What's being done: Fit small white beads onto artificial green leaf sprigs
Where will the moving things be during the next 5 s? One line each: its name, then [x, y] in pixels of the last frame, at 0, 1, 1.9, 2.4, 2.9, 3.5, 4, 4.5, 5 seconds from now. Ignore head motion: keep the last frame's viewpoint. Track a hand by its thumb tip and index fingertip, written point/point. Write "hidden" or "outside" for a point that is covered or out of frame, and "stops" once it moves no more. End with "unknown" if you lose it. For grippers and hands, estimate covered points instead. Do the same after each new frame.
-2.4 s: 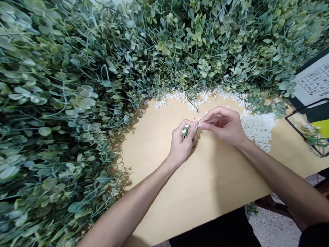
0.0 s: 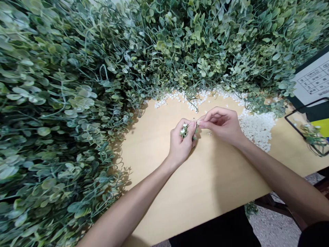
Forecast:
left hand: [197, 123]/[194, 131] [196, 122]/[194, 130] [196, 123]/[194, 131] [197, 124]/[194, 133] [199, 124]/[196, 132] [200, 125]/[198, 129] [199, 124]/[198, 129] [205, 126]/[200, 129] [201, 123]/[199, 128]
right hand: [200, 129]/[205, 123] [199, 128]/[204, 122] [199, 132]/[206, 124] [202, 133]/[208, 123] [202, 129]/[207, 118] [203, 128]/[206, 119] [202, 129]/[206, 120] [217, 102]/[219, 100] [229, 100]/[224, 97]

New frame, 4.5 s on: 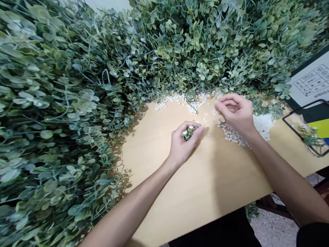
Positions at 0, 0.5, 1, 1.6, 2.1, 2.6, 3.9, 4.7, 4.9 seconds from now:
small white bead: hidden hidden hidden hidden [204, 117] [205, 126] [199, 124] stops
left hand: [205, 128]/[199, 130] [201, 125]/[198, 130] [205, 130]/[202, 132] [197, 125]/[197, 133] [196, 125]/[196, 131] [199, 127]/[198, 135] [198, 125]/[196, 136] stops
right hand: [216, 105]/[218, 102] [228, 103]/[223, 99] [226, 105]/[220, 100] [229, 104]/[224, 101] [205, 120]/[207, 113] [206, 135]/[206, 119] [201, 128]/[202, 121] [200, 130]/[204, 117] [200, 131]/[204, 119]

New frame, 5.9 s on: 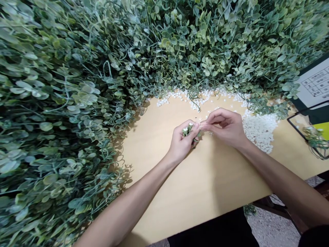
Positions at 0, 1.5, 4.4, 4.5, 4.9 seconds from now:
small green leaf sprig: hidden hidden [203, 131] [207, 135] [191, 128]
long-stemmed green leaf sprig: hidden hidden [179, 90] [178, 95] [256, 24]
left hand: [201, 124]/[197, 133] [209, 134]/[210, 127] [208, 131]/[201, 122] [208, 131]/[203, 129] unknown

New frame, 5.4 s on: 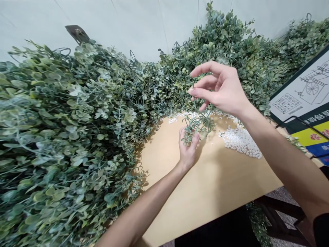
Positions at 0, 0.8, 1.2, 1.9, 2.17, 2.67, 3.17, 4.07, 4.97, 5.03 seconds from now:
small green leaf sprig: [189, 134] [204, 126] [203, 132] [200, 132] [200, 133] [199, 132] [196, 135] [200, 143] [203, 145] [203, 146]
long-stemmed green leaf sprig: [199, 118] [219, 119] [212, 115] [239, 102] [233, 108] hidden hidden hidden hidden hidden
left hand: [194, 133]/[194, 131] [203, 136]/[199, 128] [201, 133]/[204, 139] [199, 132]/[197, 131] [200, 132]/[198, 130] [200, 133]/[197, 132] [195, 132]/[192, 127] [197, 133]/[191, 127] [201, 142]/[203, 137] [202, 143]/[205, 136]
right hand: [187, 93]/[192, 78] [192, 95]/[197, 79] [197, 84]/[205, 74] [228, 72]/[234, 54] [222, 79]/[228, 68] unknown

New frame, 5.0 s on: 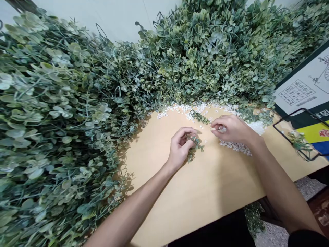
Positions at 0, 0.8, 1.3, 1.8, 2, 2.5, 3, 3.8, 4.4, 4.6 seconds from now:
small green leaf sprig: [194, 145] [193, 134] [194, 137] [192, 138] [193, 138] [194, 138] [194, 140] [196, 142] stops
small white bead: hidden hidden hidden hidden hidden [222, 125] [220, 125] [200, 128] stops
left hand: [194, 142]/[197, 135] [199, 136]/[187, 131] [192, 130]/[189, 130] [193, 131]/[188, 129] [193, 131]/[188, 127] [191, 130]/[191, 131] [191, 130]/[193, 134] [197, 131]/[197, 136] stops
right hand: [216, 130]/[213, 130] [205, 130]/[207, 123] [201, 131]/[204, 123] [217, 115]/[219, 115] [217, 123]/[223, 128] [225, 127]/[224, 126] [223, 128]/[222, 127] [201, 129]/[212, 126] [200, 132]/[208, 126] [200, 132]/[207, 127]

